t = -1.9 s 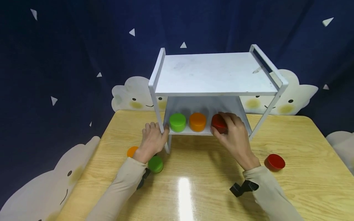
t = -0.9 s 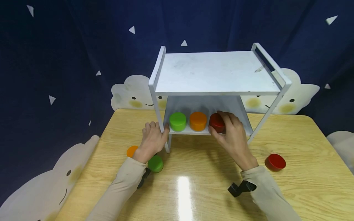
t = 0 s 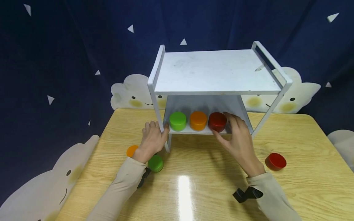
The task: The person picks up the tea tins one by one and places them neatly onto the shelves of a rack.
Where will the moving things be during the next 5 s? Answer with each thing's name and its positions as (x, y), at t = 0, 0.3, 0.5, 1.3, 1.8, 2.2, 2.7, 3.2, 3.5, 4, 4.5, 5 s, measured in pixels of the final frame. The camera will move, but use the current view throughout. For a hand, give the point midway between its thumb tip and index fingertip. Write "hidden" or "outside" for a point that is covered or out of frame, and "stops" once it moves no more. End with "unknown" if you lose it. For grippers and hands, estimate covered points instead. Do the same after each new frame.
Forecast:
red round tea tin: (275, 161) (275, 161) (275, 161) (275, 161) (275, 161) (275, 161) (275, 161) (271, 159) (267, 156) (261, 155) (256, 154) (248, 150)
right hand: (221, 122) (233, 132) (246, 143) (265, 150) (271, 155) (272, 157) (273, 158) (268, 154) (265, 153) (257, 152) (252, 151) (245, 147)

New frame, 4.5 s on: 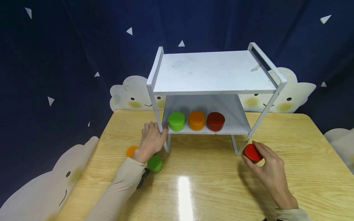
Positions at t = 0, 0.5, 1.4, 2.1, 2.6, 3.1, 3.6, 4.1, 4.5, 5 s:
red round tea tin: (253, 153) (246, 149) (236, 128) (235, 122) stops
left hand: (164, 130) (164, 130) (164, 130) (164, 131) (164, 131) (165, 130) (165, 130) (165, 134) (163, 137) (159, 157)
right hand: (250, 150) (243, 146) (233, 125) (231, 118) (244, 129) (251, 127) stops

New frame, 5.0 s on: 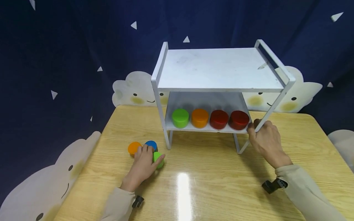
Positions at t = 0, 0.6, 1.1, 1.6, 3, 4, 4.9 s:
green round tea tin: (157, 161) (158, 163) (161, 163) (166, 163) (193, 154) (221, 124) (265, 81)
left hand: (160, 153) (163, 163) (166, 163) (170, 161) (197, 153) (227, 123) (273, 82)

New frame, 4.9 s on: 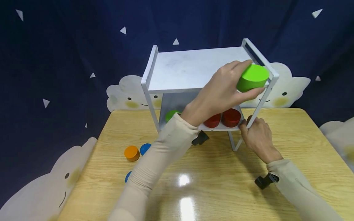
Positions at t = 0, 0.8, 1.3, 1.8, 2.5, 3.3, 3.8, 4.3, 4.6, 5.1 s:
green round tea tin: (253, 78) (255, 70) stops
blue round tea tin: (131, 179) (131, 179) (131, 179) (131, 179) (131, 179) (131, 179) (132, 178) (136, 176) (137, 175) (137, 173)
left hand: (258, 78) (258, 69) (259, 69) (252, 69) (197, 122) (141, 164) (139, 174) (141, 173) stops

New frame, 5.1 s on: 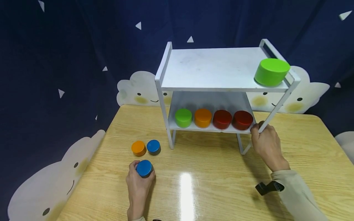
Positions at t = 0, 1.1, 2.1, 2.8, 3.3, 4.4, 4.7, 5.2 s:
blue round tea tin: (144, 169) (161, 161) (193, 151) (213, 138) (229, 112) (240, 73) stops
left hand: (148, 167) (166, 159) (199, 148) (221, 137) (239, 111) (250, 69) stops

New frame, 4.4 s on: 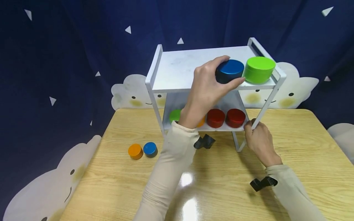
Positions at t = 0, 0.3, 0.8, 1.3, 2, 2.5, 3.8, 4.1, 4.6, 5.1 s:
left hand: (238, 68) (237, 68) (239, 68) (226, 68) (207, 103) (179, 129) (138, 151) stops

